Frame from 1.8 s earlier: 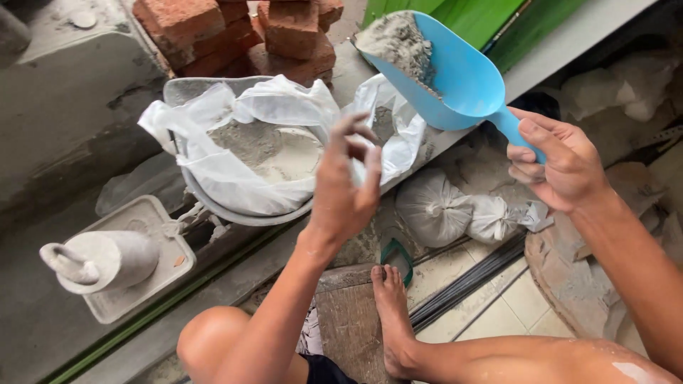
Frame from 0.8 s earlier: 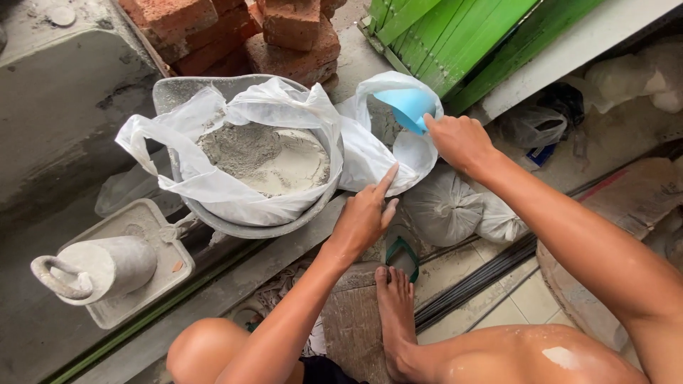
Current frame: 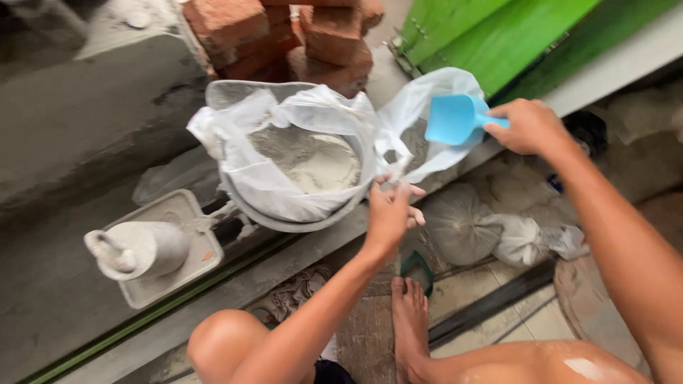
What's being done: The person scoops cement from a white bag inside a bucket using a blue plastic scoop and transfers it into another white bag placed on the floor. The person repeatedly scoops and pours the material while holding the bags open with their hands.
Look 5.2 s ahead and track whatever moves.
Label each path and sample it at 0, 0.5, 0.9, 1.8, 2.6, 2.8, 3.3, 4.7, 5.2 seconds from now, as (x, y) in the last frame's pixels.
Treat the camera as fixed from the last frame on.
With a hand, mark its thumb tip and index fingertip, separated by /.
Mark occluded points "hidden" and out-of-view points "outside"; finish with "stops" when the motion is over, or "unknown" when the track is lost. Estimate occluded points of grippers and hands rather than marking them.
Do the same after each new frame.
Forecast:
blue plastic scoop: (457, 118) (462, 28) (326, 135) (317, 151) (337, 156) (334, 190) (335, 197) (319, 149) (320, 158)
large white plastic bag of cement: (290, 153) (290, 153) (290, 153) (299, 158) (285, 156) (302, 183) (309, 158) (306, 161) (303, 149)
left hand: (403, 183)/(395, 176) (356, 194)/(359, 174) (249, 141)/(181, 129) (255, 157)/(255, 139) (186, 128)/(200, 153) (333, 107)/(326, 107) (306, 128)/(320, 111) (260, 202)/(258, 198) (243, 188)/(243, 144)
right hand: (488, 126)/(487, 117) (544, 60)/(527, 46) (406, 158)/(385, 124) (352, 173)/(348, 157) (395, 194)/(370, 169) (379, 228)/(348, 203) (368, 244)/(358, 228) (369, 182)/(348, 169) (358, 169)/(350, 162)

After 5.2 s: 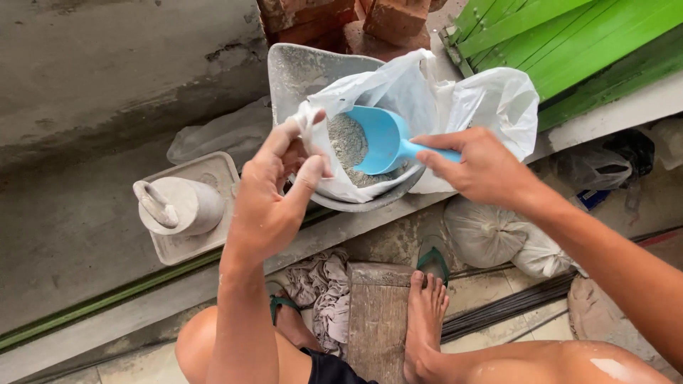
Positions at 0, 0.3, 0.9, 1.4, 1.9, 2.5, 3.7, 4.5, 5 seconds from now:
blue plastic scoop: (378, 140) (374, 139) (374, 142) (391, 144) (414, 125) (435, 90) (555, 135) (465, 139) (495, 117)
large white plastic bag of cement: (363, 128) (363, 126) (366, 125) (360, 136) (361, 127) (353, 146) (363, 128) stops
left hand: (320, 158)/(322, 112) (319, 149)/(319, 102) (324, 142)/(325, 100) (311, 140)/(313, 105) (311, 138)/(315, 110) (297, 131)/(300, 130) (452, 167)/(447, 173) (438, 164)/(438, 163) (441, 173)/(443, 180)
right hand: (418, 156)/(407, 148) (426, 150)/(410, 145) (420, 164)/(404, 157) (454, 167)/(436, 158) (500, 159)/(477, 144) (541, 146)/(512, 122) (620, 174)/(604, 162) (496, 162)/(490, 149) (524, 131)/(520, 129)

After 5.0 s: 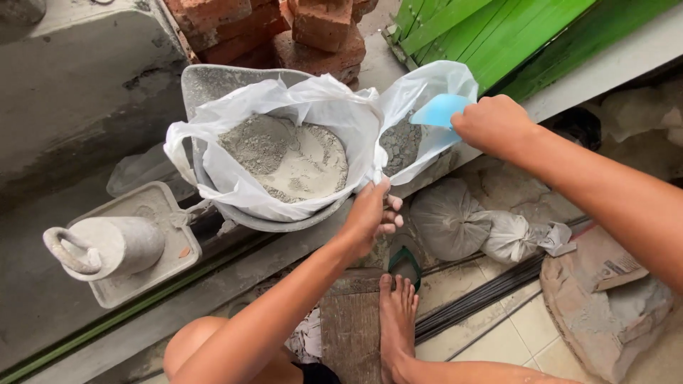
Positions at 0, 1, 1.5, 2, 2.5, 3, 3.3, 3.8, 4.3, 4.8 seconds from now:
blue plastic scoop: (443, 111) (422, 138) (429, 145) (489, 50) (341, 140) (324, 155) (312, 152) (308, 147) (329, 143) (371, 126)
large white plastic bag of cement: (280, 149) (280, 149) (280, 149) (280, 149) (268, 159) (270, 149) (271, 139) (271, 136) (273, 148) (287, 159)
left hand: (388, 177)/(394, 182) (383, 178)/(393, 183) (403, 218)/(382, 180) (214, 165)/(128, 139) (204, 168)/(207, 192) (212, 169)/(212, 197) (207, 162)/(226, 188) (173, 145)/(205, 158) (185, 137)/(212, 145) (183, 138)/(211, 141)
right hand: (472, 122)/(467, 120) (453, 163)/(444, 152) (466, 160)/(459, 148) (571, 62)/(567, 115) (381, 172)/(381, 153) (364, 169)/(357, 156) (366, 159)/(352, 152) (365, 170)/(350, 160) (409, 170)/(389, 155) (472, 172)/(444, 147)

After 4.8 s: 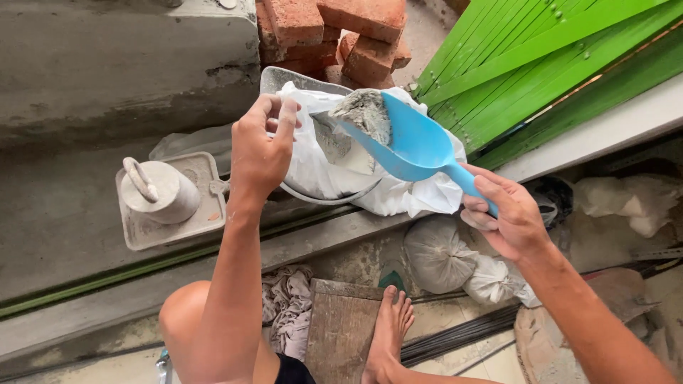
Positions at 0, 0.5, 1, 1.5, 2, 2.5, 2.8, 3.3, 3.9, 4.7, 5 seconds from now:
blue plastic scoop: (403, 137) (471, 103) (481, 105) (481, 153) (455, 179) (470, 169) (528, 138) (410, 107) (352, 159) (362, 155) (380, 146)
large white plastic bag of cement: (336, 147) (346, 139) (342, 141) (342, 141) (342, 141) (342, 141) (342, 141) (337, 145) (355, 133) (338, 137) (334, 135)
small white plastic bag of cement: (422, 187) (422, 187) (422, 187) (422, 187) (423, 180) (430, 181) (425, 171) stops
left hand: (290, 101)/(298, 112) (269, 92)/(255, 98) (273, 109)/(266, 113) (454, 210)/(444, 191) (408, 210)/(386, 170) (403, 230)/(391, 183) (412, 225)/(415, 202) (316, 119)/(292, 97) (329, 133)/(320, 147) (284, 140)/(269, 151) (296, 126)/(267, 115)
right hand: (475, 180)/(455, 162) (532, 161)/(514, 141) (521, 177)/(512, 161) (508, 213)/(503, 197) (461, 202)/(466, 192) (471, 212)/(480, 191) (537, 203)/(543, 184) (504, 150)/(479, 131) (357, 194)/(351, 169) (372, 175)/(373, 155) (377, 161)/(378, 136)

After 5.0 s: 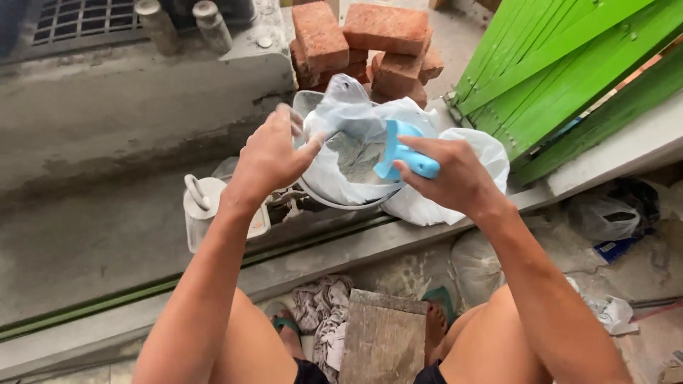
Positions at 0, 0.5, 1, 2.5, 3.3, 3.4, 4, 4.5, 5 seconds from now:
blue plastic scoop: (401, 151) (386, 154) (365, 148) (363, 159) (381, 143) (391, 144) (516, 128) (497, 161) (483, 151)
small white plastic bag of cement: (459, 181) (459, 181) (459, 181) (459, 181) (459, 181) (459, 181) (459, 181) (449, 177) (449, 172)
left hand: (322, 138)/(298, 131) (319, 162)/(311, 174) (319, 165)/(313, 178) (323, 134)/(321, 141) (311, 128)/(312, 132) (316, 128)/(315, 133) (473, 194)/(472, 161) (443, 241)/(436, 203) (440, 242)/(430, 206)
right hand: (400, 165)/(399, 141) (392, 175)/(382, 150) (369, 167)/(354, 150) (390, 171)/(388, 168) (434, 158)/(429, 156) (450, 159)/(446, 156) (579, 162)/(565, 173) (520, 180)/(524, 178) (500, 174)/(506, 167)

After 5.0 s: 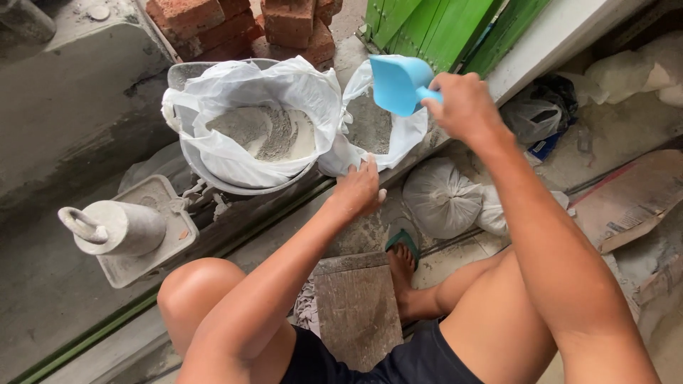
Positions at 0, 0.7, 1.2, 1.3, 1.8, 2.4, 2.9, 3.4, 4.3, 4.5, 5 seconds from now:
blue plastic scoop: (401, 85) (294, 104) (287, 123) (279, 122) (276, 74) (280, 162) (278, 167) (290, 128) (269, 123) (266, 133) (270, 131)
large white plastic bag of cement: (256, 122) (256, 122) (264, 138) (255, 137) (248, 135) (264, 141) (272, 148) (277, 123) (235, 124) (234, 126) (242, 117)
left hand: (385, 193)/(367, 158) (230, 128)/(169, 117) (261, 135)/(210, 109) (263, 133)/(218, 107) (197, 93)/(200, 83) (252, 64)/(254, 56) (281, 112)/(268, 108) (270, 90)/(231, 48) (186, 90)/(197, 99) (189, 91)/(194, 94) (211, 87)/(214, 74)
right hand: (424, 106)/(429, 98) (338, 129)/(341, 106) (319, 146)/(318, 140) (316, 138)/(315, 127) (330, 110)/(328, 85) (332, 195)/(312, 183) (324, 193)/(314, 191) (332, 152)/(325, 152) (298, 137)/(291, 125) (293, 147)/(289, 142) (304, 135)/(295, 135)

